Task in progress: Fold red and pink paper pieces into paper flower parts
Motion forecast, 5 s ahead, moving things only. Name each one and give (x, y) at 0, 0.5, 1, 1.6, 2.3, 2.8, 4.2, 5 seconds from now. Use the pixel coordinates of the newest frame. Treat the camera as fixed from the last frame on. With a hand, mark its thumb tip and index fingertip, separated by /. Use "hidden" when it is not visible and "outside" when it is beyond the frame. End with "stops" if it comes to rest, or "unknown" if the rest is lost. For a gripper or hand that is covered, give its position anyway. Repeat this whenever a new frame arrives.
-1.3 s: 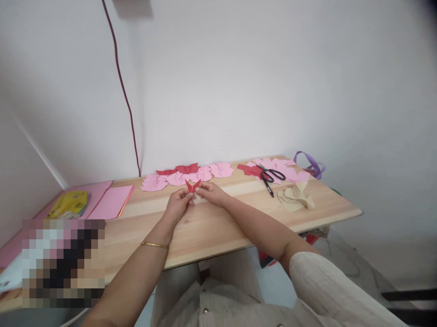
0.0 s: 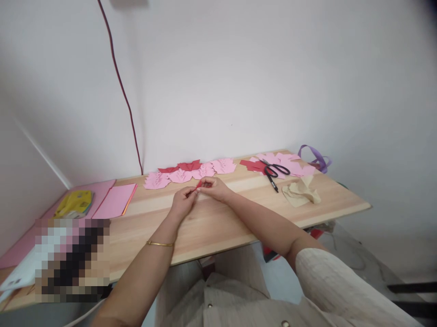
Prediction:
right hand: (197, 190)/(199, 189) (211, 169)/(211, 172) (199, 186)/(201, 186) (198, 191)/(199, 188) (196, 190)/(198, 190) (198, 185)/(202, 186) (194, 192)/(199, 194) (196, 190)/(196, 189)

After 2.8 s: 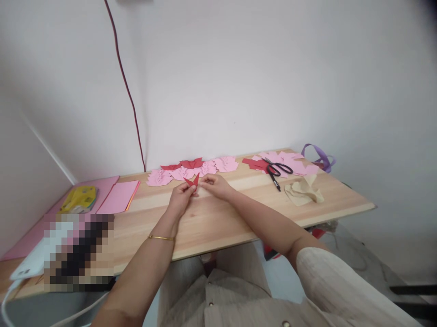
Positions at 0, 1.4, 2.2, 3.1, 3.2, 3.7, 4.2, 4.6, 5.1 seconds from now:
small red folded paper: (193, 183) (196, 184) (197, 184) (198, 184) (198, 184) (198, 186) (195, 190) (196, 188) (198, 191)

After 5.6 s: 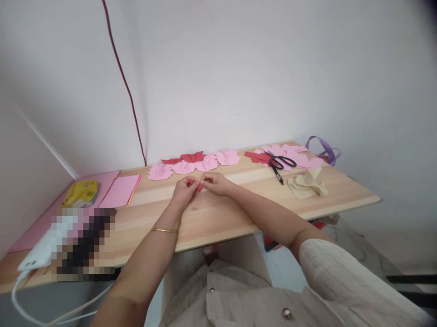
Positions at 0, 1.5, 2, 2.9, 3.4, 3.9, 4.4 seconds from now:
small red folded paper: (199, 186) (198, 184) (201, 183) (201, 178) (201, 179) (201, 182) (198, 176)
left hand: (201, 182)/(198, 184) (198, 180)/(194, 182) (200, 180)/(199, 181) (198, 178)/(199, 179) (200, 180)/(200, 178) (199, 182)/(198, 183) (197, 176)/(197, 175)
right hand: (200, 183)/(202, 186) (200, 183)/(201, 182) (201, 177)/(204, 177) (201, 178)/(201, 173) (202, 178)/(203, 178) (201, 179)/(204, 183) (202, 173)/(205, 177)

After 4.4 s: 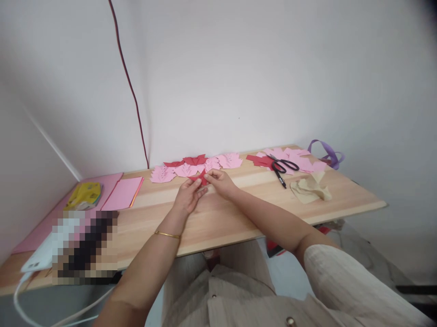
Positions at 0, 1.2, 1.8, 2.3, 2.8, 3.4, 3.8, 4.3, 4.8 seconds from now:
small red folded paper: (200, 179) (197, 186) (197, 185) (198, 186) (198, 188) (198, 182) stops
right hand: (204, 176)/(206, 180) (203, 185)/(201, 184) stops

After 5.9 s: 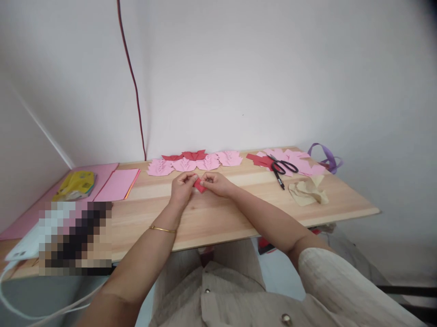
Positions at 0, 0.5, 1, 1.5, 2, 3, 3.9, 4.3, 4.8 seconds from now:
left hand: (198, 176)/(196, 177) (202, 179)/(201, 178) (202, 180)/(200, 182) (199, 180)/(201, 180) (201, 180)/(201, 182) stops
right hand: (200, 184)/(203, 185) (202, 178)/(204, 180) (202, 180)/(202, 177) (206, 181)/(202, 180) (206, 179)/(204, 175) (206, 182)/(207, 184) stops

